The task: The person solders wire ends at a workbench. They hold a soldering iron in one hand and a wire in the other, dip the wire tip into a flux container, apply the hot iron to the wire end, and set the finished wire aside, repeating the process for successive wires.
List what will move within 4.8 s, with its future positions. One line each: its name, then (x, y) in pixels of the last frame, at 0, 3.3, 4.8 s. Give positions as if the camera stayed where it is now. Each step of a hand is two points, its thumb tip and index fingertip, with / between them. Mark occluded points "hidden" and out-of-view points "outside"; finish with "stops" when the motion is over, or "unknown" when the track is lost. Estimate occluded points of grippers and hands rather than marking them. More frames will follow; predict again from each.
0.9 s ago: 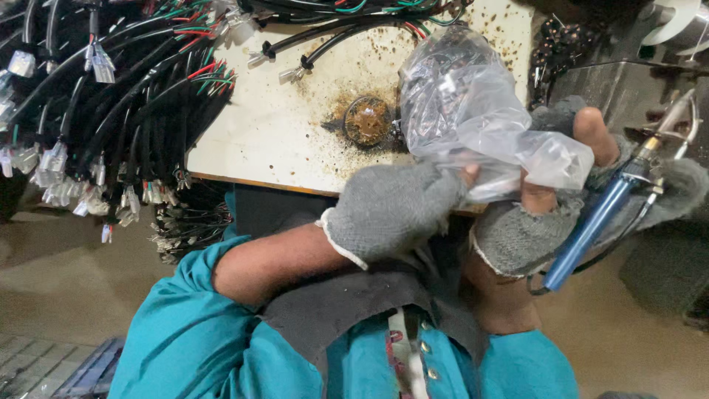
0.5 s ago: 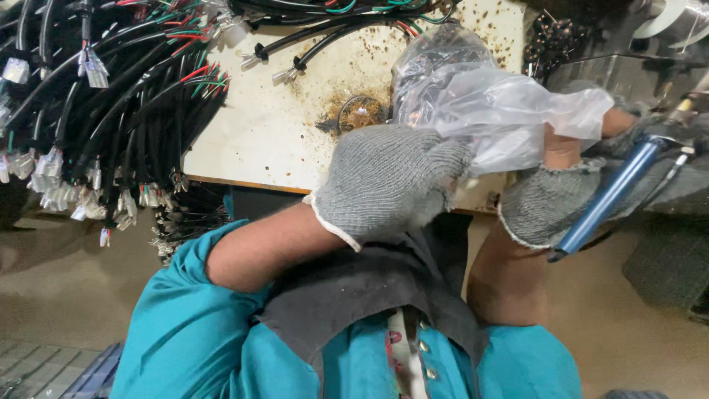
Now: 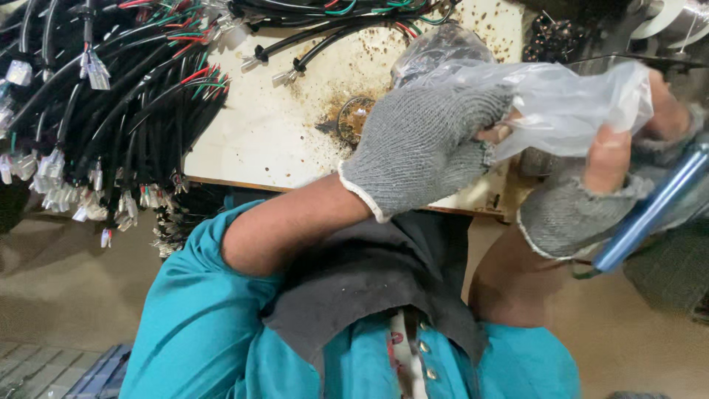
blue-handled soldering iron: (671, 186) (471, 195) (468, 199)
batch of black contact discs: (441, 55) (431, 94) (431, 94)
right hand: (565, 124)/(639, 103) (405, 168)/(498, 140) (410, 169)/(489, 141)

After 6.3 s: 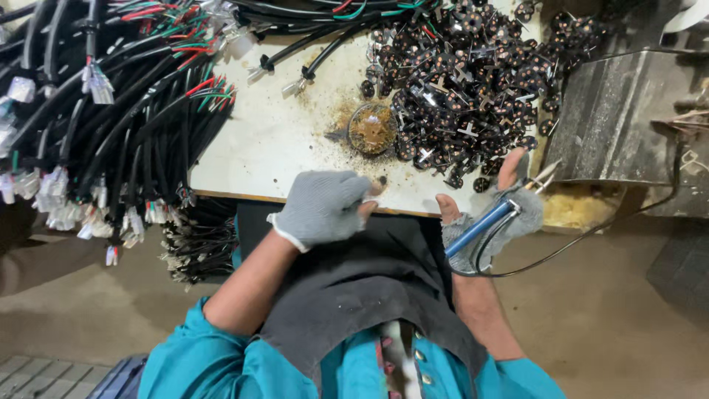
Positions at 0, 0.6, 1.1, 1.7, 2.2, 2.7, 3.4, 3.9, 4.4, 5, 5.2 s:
blue-handled soldering iron: (503, 211) (510, 128) (445, 212) (430, 204) (429, 218) (464, 226) (455, 233) (463, 230) (458, 234) (428, 217) (422, 217)
black round contact disc: hidden (442, 104) (387, 195) (382, 183) stops
black cable with red and green wires: hidden hidden hidden hidden hidden (373, 229) (363, 222) (362, 217) (359, 221) (333, 156) (334, 158)
left hand: (370, 206)/(370, 195) (387, 216)/(380, 200) (381, 210)/(385, 191) (162, 143)/(135, 112) (271, 215)/(268, 192) (368, 240)/(365, 229) (378, 227)/(375, 220) (376, 226)/(372, 216) (372, 235)/(371, 215) (359, 151)/(345, 150) (358, 156)/(348, 152)
right hand: (437, 199)/(518, 166) (466, 100)/(526, 99) (396, 196)/(413, 187) (392, 184)/(403, 176) (394, 195)/(404, 185) (393, 225)/(393, 217) (398, 231)/(403, 221) (406, 228)/(409, 221) (402, 233)/(409, 226) (386, 203)/(402, 194) (381, 201)/(395, 195)

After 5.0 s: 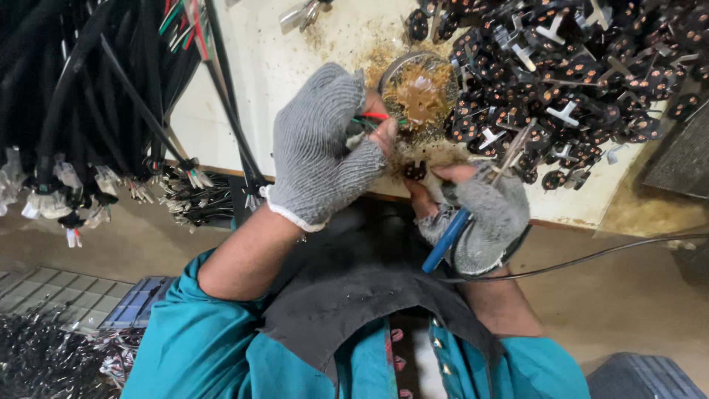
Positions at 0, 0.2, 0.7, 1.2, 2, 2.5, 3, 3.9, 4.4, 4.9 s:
blue-handled soldering iron: (471, 208) (462, 207) (463, 238) (463, 252) (467, 252) (460, 251) (445, 250) (464, 253) (446, 252) (447, 251)
black cable with red and green wires: (354, 124) (357, 129) (390, 182) (391, 180) (393, 181) (397, 180) stops
left hand: (392, 119)/(372, 116) (391, 128)/(377, 122) (389, 199)/(390, 174) (392, 198)/(392, 170) (395, 197)/(400, 176) (396, 191)/(396, 170) (396, 195)/(399, 168) (399, 192)/(398, 171) (400, 195)/(403, 165) (401, 195)/(408, 160)
right hand: (417, 182)/(440, 174) (411, 179)/(431, 175) (425, 246)/(453, 206) (433, 232)/(442, 217) (441, 231)/(447, 220) (430, 231)/(441, 217) (425, 222)/(436, 240) (443, 235)/(449, 220) (425, 226)/(434, 248) (428, 233)/(438, 247)

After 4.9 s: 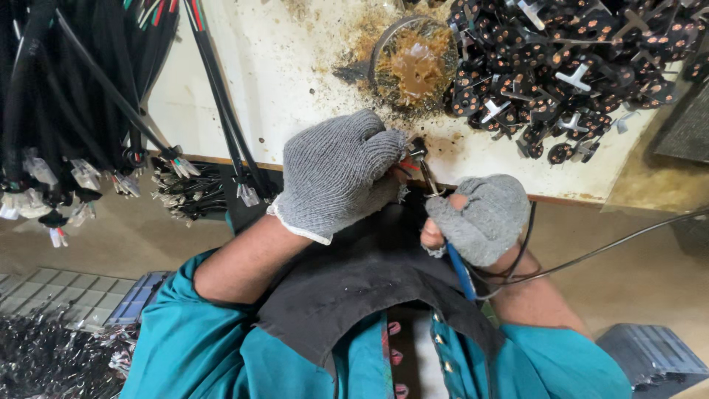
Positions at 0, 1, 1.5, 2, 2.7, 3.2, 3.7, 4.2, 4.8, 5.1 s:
blue-handled soldering iron: (449, 233) (490, 186) (488, 203) (484, 200) (496, 200) (510, 195) (507, 200) (500, 195) stops
black round contact disc: (417, 149) (418, 151) (418, 150) (411, 144) (409, 139) (331, 47) (354, 20) (337, 47) (410, 144) (426, 176)
black cable with red and green wires: (398, 165) (399, 164) (400, 163) (384, 176) (388, 188) (329, 112) (329, 92) (330, 117) (372, 199) (375, 203)
left hand: (399, 178)/(405, 139) (402, 174)/(393, 151) (402, 174)/(395, 150) (396, 185)/(390, 173) (399, 206)/(398, 187) (365, 121)/(348, 134) (371, 87)/(353, 86) (367, 110)/(346, 124) (390, 222)/(380, 202) (396, 244)/(386, 228)
right hand: (429, 215)/(439, 230) (438, 164)/(436, 156) (439, 174)/(437, 161) (428, 195)/(435, 172) (427, 194)/(437, 184) (439, 179)/(451, 171) (439, 166)/(450, 162) (437, 156)/(452, 148) (430, 168)/(443, 158) (423, 174)/(438, 154)

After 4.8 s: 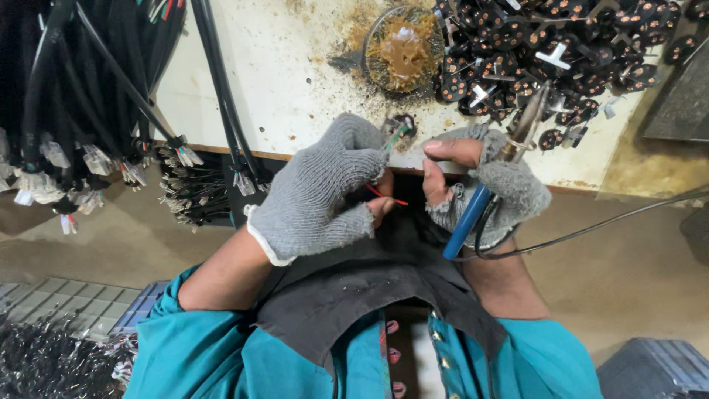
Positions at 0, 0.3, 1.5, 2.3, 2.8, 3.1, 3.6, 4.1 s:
blue-handled soldering iron: (491, 183) (490, 187) (448, 170) (452, 215) (449, 226) (441, 226) stops
black round contact disc: (401, 127) (419, 161) (391, 140) stops
black cable with red and green wires: (368, 186) (372, 192) (380, 153) stops
left hand: (385, 209)/(376, 190) (391, 229)/(382, 215) (374, 171)/(372, 145) (384, 156)/(376, 141) (383, 166)/(383, 136) (384, 165)/(384, 136) (384, 159)/(385, 135) (384, 158)/(384, 138)
right hand: (425, 160)/(438, 149) (419, 165)/(432, 145) (397, 153)/(409, 133) (410, 223)/(432, 178) (422, 207)/(431, 194) (417, 199)/(432, 221) (414, 204)/(427, 219) (416, 207)/(420, 202)

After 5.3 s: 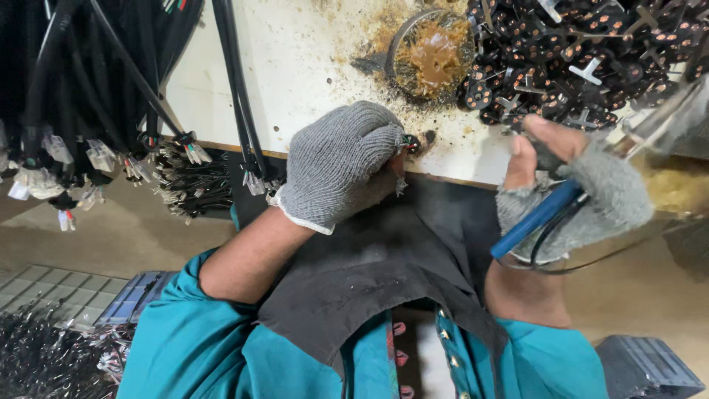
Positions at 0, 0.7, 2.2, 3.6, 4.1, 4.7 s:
blue-handled soldering iron: (582, 183) (546, 216) (487, 191) (464, 173) (535, 200) (505, 243)
black round contact disc: (411, 144) (410, 143) (437, 161) hidden hidden hidden
black cable with red and green wires: (399, 151) (399, 149) (376, 171) hidden hidden hidden
black round contact disc: (516, 129) (452, 154) (452, 154) (422, 142) stops
black cable with red and green wires: hidden hidden hidden (117, 52) (385, 212) (382, 190)
left hand: (393, 170)/(396, 142) (398, 159)/(394, 140) (393, 173)/(398, 136) (144, 97)/(147, 80) (368, 233)/(374, 213) (405, 199)/(394, 185)
right hand: (515, 146)/(553, 158) (479, 170)/(496, 161) (427, 169)/(439, 141) (423, 149)/(432, 149) (451, 194)/(453, 176) (437, 192)/(440, 193)

